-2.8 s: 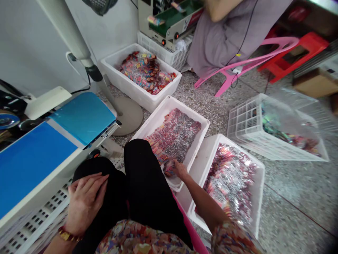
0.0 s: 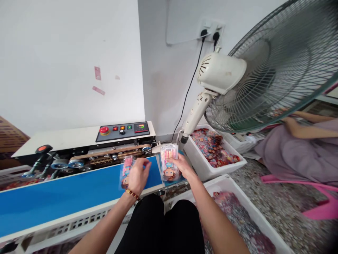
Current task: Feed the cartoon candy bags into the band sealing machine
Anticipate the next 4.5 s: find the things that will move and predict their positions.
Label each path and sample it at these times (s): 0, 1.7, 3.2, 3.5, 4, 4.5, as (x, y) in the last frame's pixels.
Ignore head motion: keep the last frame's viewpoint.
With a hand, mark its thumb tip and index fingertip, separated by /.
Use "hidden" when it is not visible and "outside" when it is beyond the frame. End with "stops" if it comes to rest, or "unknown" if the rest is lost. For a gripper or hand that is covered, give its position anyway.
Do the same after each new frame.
cartoon candy bag: hidden hidden (154, 164) (133, 162) (86, 182) (86, 182)
cartoon candy bag: hidden hidden hidden hidden (164, 165) (150, 162)
left hand: (149, 161)/(148, 162) (163, 157)/(158, 159) (148, 157)/(147, 160) (141, 160)/(138, 159) (159, 157)/(157, 160) (143, 158)/(141, 160)

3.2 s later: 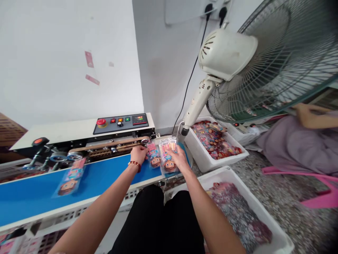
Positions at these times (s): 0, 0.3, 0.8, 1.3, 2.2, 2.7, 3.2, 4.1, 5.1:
cartoon candy bag: (153, 155) (133, 153) (85, 174) (85, 174) hidden hidden hidden hidden hidden
cartoon candy bag: hidden hidden (163, 157) (149, 154) (73, 176) (73, 176) hidden hidden hidden
cartoon candy bag: hidden hidden hidden hidden hidden hidden (178, 161) (138, 161) (34, 189)
left hand: (147, 149)/(147, 152) (140, 152)/(137, 151) (159, 149)/(157, 152) (142, 150)/(140, 151) (163, 147)/(162, 140) (167, 148)/(164, 145) (161, 152)/(157, 155) (133, 153)/(131, 151) (157, 151)/(155, 153)

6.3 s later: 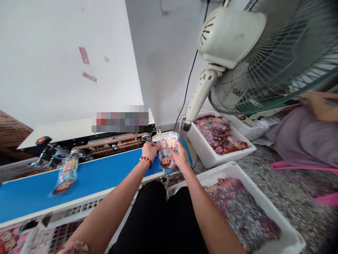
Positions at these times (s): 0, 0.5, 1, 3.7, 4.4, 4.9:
stack of cartoon candy bags: hidden hidden hidden hidden (231, 227) (197, 171)
cartoon candy bag: (165, 155) (130, 152) (83, 173) hidden hidden hidden
left hand: (158, 147)/(158, 148) (137, 150)/(134, 148) (156, 145)/(157, 149) (160, 207)/(164, 204) (203, 221)/(205, 201) (201, 177)/(194, 162)

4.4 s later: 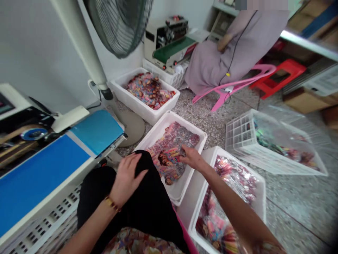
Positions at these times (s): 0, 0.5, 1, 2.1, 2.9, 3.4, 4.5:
stack of cartoon candy bags: (171, 156) (114, 136) (82, 131) (90, 133) (85, 133) (85, 134) (90, 135)
cartoon candy bag: hidden hidden hidden (70, 143) outside outside hidden
cartoon candy bag: hidden hidden hidden hidden (64, 143) outside hidden
left hand: (145, 169)/(142, 154) (119, 140)/(115, 129) (82, 131)/(71, 125) (61, 139)/(64, 142) (62, 139)/(66, 142) (46, 146)/(51, 148) (73, 133)/(77, 135)
right hand: (179, 158)/(179, 153) (119, 124)/(117, 115) (68, 129)/(73, 124) (75, 125)/(82, 119) (67, 127)/(76, 121) (65, 128)/(73, 123) (69, 130)/(77, 124)

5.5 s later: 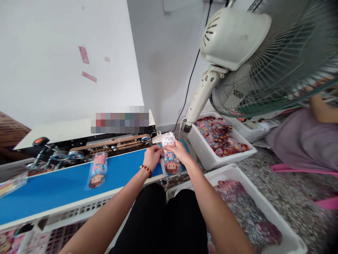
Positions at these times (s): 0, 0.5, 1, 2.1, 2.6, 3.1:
cartoon candy bag: hidden (153, 156) (109, 167) hidden hidden hidden
cartoon candy bag: hidden hidden hidden (113, 159) (66, 178) (66, 178)
cartoon candy bag: hidden hidden hidden hidden (161, 156) (126, 163)
left hand: (162, 150)/(162, 153) (146, 150)/(146, 154) (167, 152)/(166, 153) (125, 161)/(116, 149) (155, 149)/(156, 152) (147, 155)/(146, 153)

